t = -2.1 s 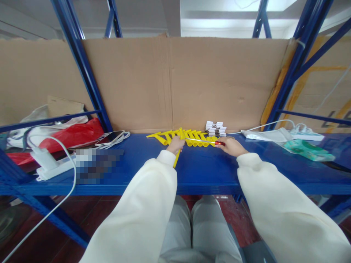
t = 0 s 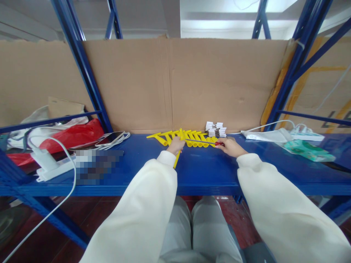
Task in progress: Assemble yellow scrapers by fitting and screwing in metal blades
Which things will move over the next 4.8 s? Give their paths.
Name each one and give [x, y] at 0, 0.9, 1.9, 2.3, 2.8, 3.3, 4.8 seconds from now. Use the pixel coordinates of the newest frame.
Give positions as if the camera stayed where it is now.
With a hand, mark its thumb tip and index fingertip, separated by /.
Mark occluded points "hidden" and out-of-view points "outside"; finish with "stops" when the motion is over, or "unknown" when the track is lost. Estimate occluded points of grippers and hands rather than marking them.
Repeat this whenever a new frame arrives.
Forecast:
yellow plastic scraper: hidden [177, 146] [182, 146] [182, 147] [182, 147] [183, 146] [185, 144]
right hand: [215, 145]/[215, 145] [216, 148]/[214, 148] [226, 140]/[221, 139] [224, 142]/[224, 139] [223, 144]/[223, 144] [222, 143]/[222, 142] [198, 140]/[197, 141]

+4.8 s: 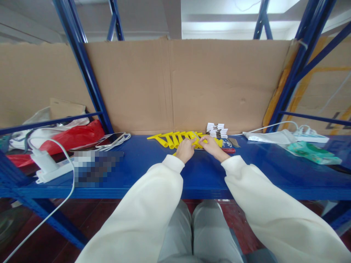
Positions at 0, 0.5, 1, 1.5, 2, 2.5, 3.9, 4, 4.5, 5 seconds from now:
yellow plastic scraper: [186, 145] [186, 145] [185, 143] [185, 146] [187, 144] [189, 151] [191, 153] stops
left hand: [193, 145]/[195, 139] [193, 144]/[195, 137] [191, 143]/[193, 136] [192, 148]/[199, 139] [192, 144]/[196, 132] [195, 145]/[192, 133] [198, 146]/[195, 135] [200, 146]/[197, 136] [201, 148]/[199, 137] [202, 149]/[201, 138]
right hand: [199, 142]/[198, 143] [199, 140]/[199, 137] [200, 140]/[199, 138] [199, 136]/[201, 137] [208, 132]/[207, 132] [232, 145]/[230, 144] [219, 136]/[219, 138] [212, 136]/[212, 138] [204, 137]/[206, 139] [203, 138]/[205, 140]

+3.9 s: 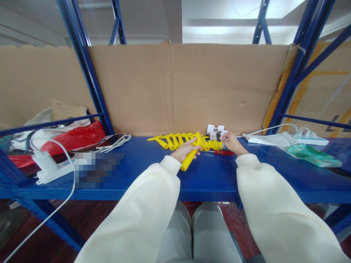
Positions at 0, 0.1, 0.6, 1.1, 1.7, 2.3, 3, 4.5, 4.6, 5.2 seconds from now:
red-handled screwdriver: [213, 153] [213, 153] [213, 153] [213, 153] [213, 153] [214, 152] [216, 147] [219, 140] stops
left hand: [198, 147]/[195, 137] [201, 148]/[197, 137] [201, 150]/[200, 139] [202, 151]/[201, 139] [202, 147]/[199, 136] [194, 141]/[186, 132] [193, 144]/[186, 133] stops
right hand: [219, 138]/[219, 140] [212, 138]/[212, 139] [204, 139]/[206, 141] [203, 140]/[205, 141] [205, 136]/[206, 136] [217, 154]/[217, 154] [220, 149]/[220, 147] [222, 143]/[222, 141] [222, 143]/[222, 141] [221, 146]/[222, 146]

